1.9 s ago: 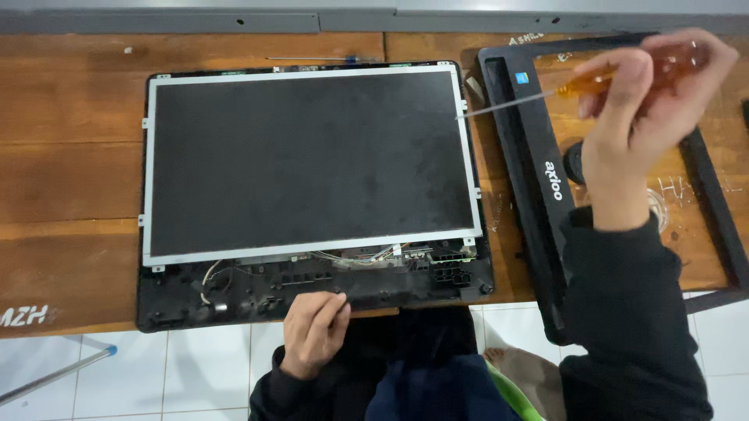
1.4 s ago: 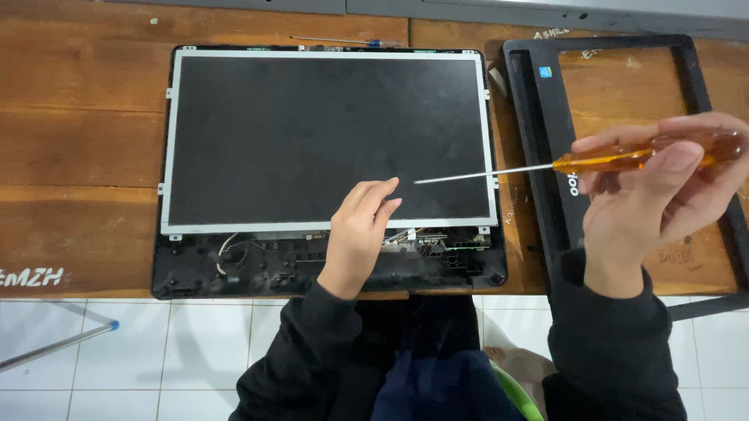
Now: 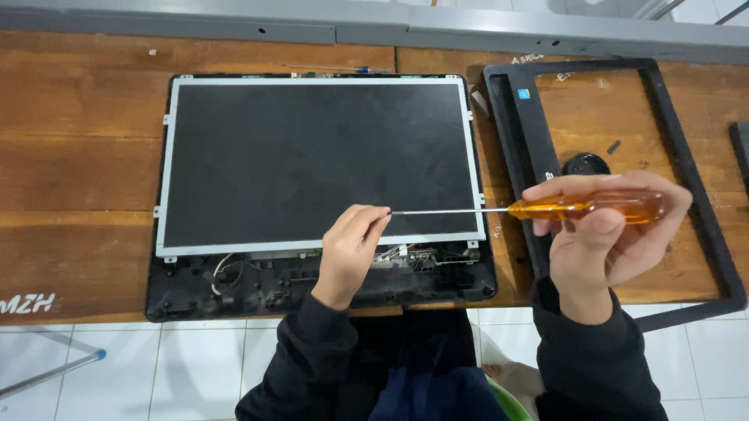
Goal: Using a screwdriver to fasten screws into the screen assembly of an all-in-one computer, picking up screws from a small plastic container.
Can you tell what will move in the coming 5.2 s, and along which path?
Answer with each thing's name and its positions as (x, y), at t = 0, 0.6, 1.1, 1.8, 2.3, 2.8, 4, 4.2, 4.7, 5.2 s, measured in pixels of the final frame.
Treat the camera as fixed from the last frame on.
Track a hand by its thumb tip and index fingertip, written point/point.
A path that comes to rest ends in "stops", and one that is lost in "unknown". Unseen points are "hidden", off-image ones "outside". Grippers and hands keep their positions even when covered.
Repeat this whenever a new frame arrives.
orange-handled screwdriver: (534, 209) (534, 213) (536, 215) (541, 214) (613, 159) (602, 55) (584, 48) (581, 49) (578, 51) (566, 57)
small black screw: (390, 213) (396, 219) (399, 221) (399, 223) (464, 172) (494, 96) (489, 92) (487, 92) (484, 94) (477, 108)
left hand: (386, 218)/(388, 215) (390, 224)/(391, 221) (392, 225)/(393, 224) (397, 227)/(397, 220) (390, 226)/(394, 214) (393, 230)/(392, 209) (393, 228)/(390, 208) (393, 228)/(390, 208) (397, 229)/(391, 208) (392, 243)/(391, 217)
right hand: (605, 212)/(609, 188) (596, 216)/(612, 194) (601, 216)/(615, 197) (612, 215)/(617, 193) (695, 138)/(695, 135) (643, 22)/(653, 29) (619, 8)/(634, 19) (616, 9)/(632, 18) (611, 15)/(627, 22) (583, 8)/outside

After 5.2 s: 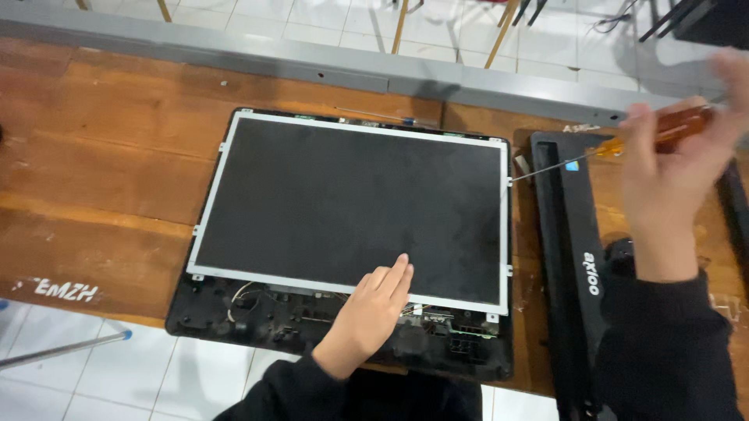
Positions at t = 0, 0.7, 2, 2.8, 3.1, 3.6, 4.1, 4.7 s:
orange-handled screwdriver: (612, 146) (590, 127) (604, 114) (588, 134) (597, 122) (599, 110) (599, 124) (604, 130)
left hand: (407, 295)/(409, 269) (599, 143)/(610, 66) (614, 127)/(603, 100) (601, 122)/(618, 102) (602, 125)/(627, 105) (591, 132)/(617, 103) (598, 145)/(621, 124) (588, 148)/(604, 123)
right hand: (636, 101)/(688, 82) (598, 74)/(636, 125) (573, 88)/(641, 123) (617, 103)/(634, 104) (624, 111)/(654, 94) (602, 116)/(660, 104) (608, 127)/(639, 93) (558, 130)/(628, 130)

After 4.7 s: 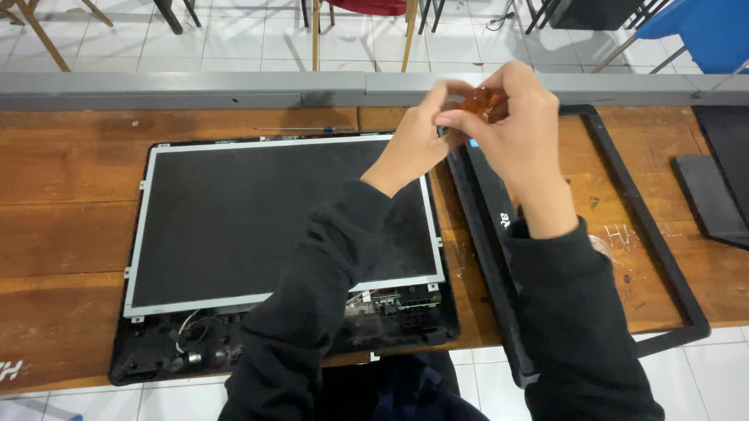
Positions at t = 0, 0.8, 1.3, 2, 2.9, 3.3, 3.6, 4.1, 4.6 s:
orange-handled screwdriver: (473, 108) (625, 116) (547, 148) (505, 141) (478, 113) (465, 95) (469, 103) (463, 109) (460, 102)
left hand: (467, 125)/(473, 102) (382, 199)/(372, 168) (399, 174)/(418, 166) (398, 173)/(416, 166) (449, 140)/(450, 113) (467, 114)/(480, 99) (464, 123)/(485, 111) (479, 118)/(483, 103) (473, 114)/(445, 113)
right hand: (437, 114)/(488, 104) (704, 79)/(698, 96) (597, 132)/(600, 127) (532, 124)/(542, 115) (450, 100)/(496, 104) (472, 96)/(461, 67) (460, 79)/(512, 99) (474, 98)/(490, 98) (460, 99)/(476, 88)

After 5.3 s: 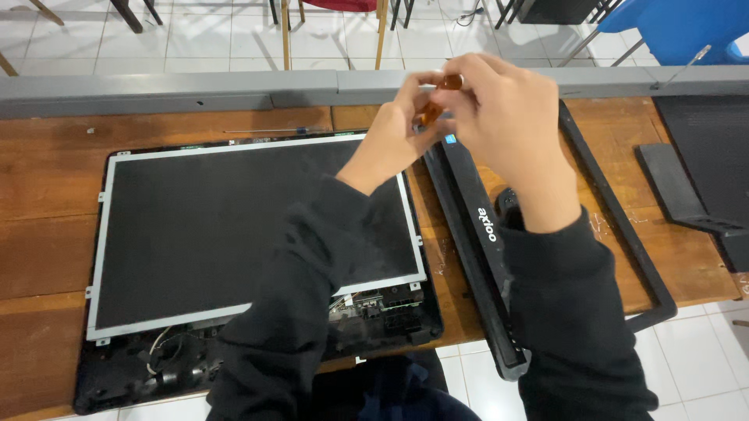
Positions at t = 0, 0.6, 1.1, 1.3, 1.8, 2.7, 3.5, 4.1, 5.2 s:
orange-handled screwdriver: (429, 112) (436, 111) (443, 103) (446, 99) (450, 104) (441, 105) (445, 100) (442, 111) (521, 125)
left hand: (450, 114)/(443, 91) (456, 119)/(456, 119) (454, 119)/(456, 97) (432, 118)/(446, 96) (440, 119)/(453, 102) (441, 119)/(454, 102) (446, 124)/(446, 98) (432, 129)/(442, 104) (379, 168)/(400, 157)
right hand: (440, 84)/(458, 84) (431, 75)/(469, 90) (439, 76)/(485, 102) (458, 94)/(452, 73) (456, 99)/(450, 76) (455, 101)/(442, 77) (422, 107)/(461, 85) (436, 112)/(433, 82) (544, 93)/(560, 103)

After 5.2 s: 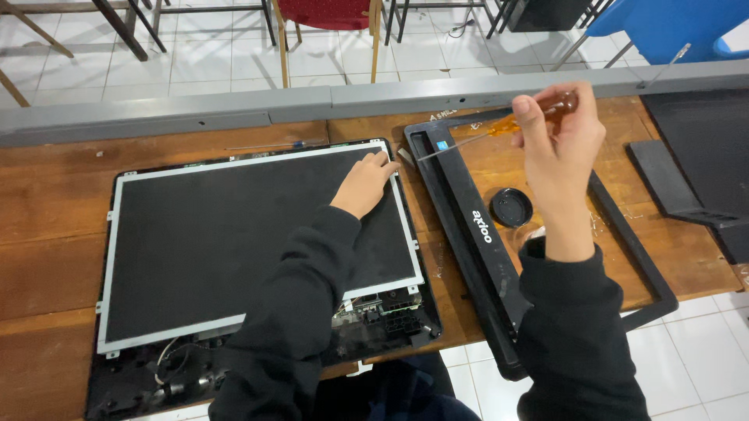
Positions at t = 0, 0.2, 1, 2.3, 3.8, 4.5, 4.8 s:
orange-handled screwdriver: (503, 127) (534, 135) (641, 190) (608, 213) (602, 218) (619, 222) (611, 228)
small black screw: hidden hidden hidden hidden hidden (518, 207) (493, 212)
left hand: (376, 177)/(396, 165) (376, 179)/(393, 172) (376, 183)/(391, 174) (374, 186)/(395, 171) (369, 185)/(394, 171) (392, 185)/(403, 171) (445, 219)/(445, 203)
right hand: (520, 96)/(538, 105) (554, 105)/(570, 113) (672, 170)/(696, 177) (639, 194)/(646, 204) (632, 204)/(638, 213) (669, 209)/(666, 216) (680, 214)/(665, 219)

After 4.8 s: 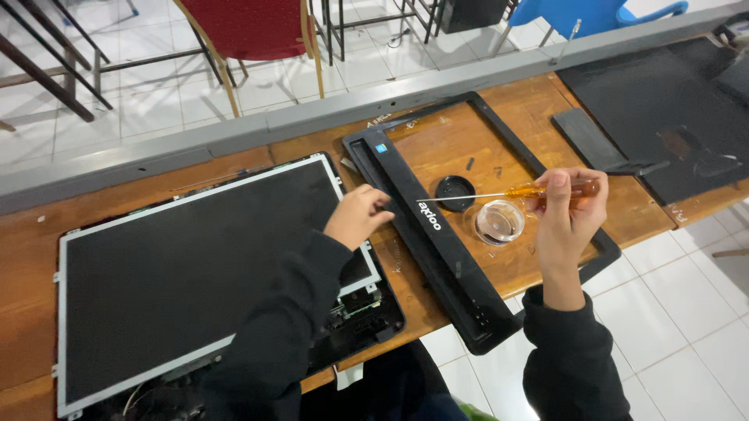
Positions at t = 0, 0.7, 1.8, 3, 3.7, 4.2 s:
orange-handled screwdriver: (518, 193) (496, 223) (324, 308) (388, 327) (382, 336) (376, 371)
small black screw: (418, 200) (374, 217) hidden (246, 316) (230, 316) (224, 323)
left hand: (390, 217)/(388, 202) (373, 221)/(374, 218) (209, 285)/(218, 283) (231, 306)/(226, 304) (245, 306)/(236, 305) (217, 321)/(213, 315)
right hand: (566, 168)/(560, 175) (564, 207)/(559, 214) (324, 320)/(356, 296) (443, 323)/(449, 310) (433, 342)/(452, 326) (402, 371)/(411, 391)

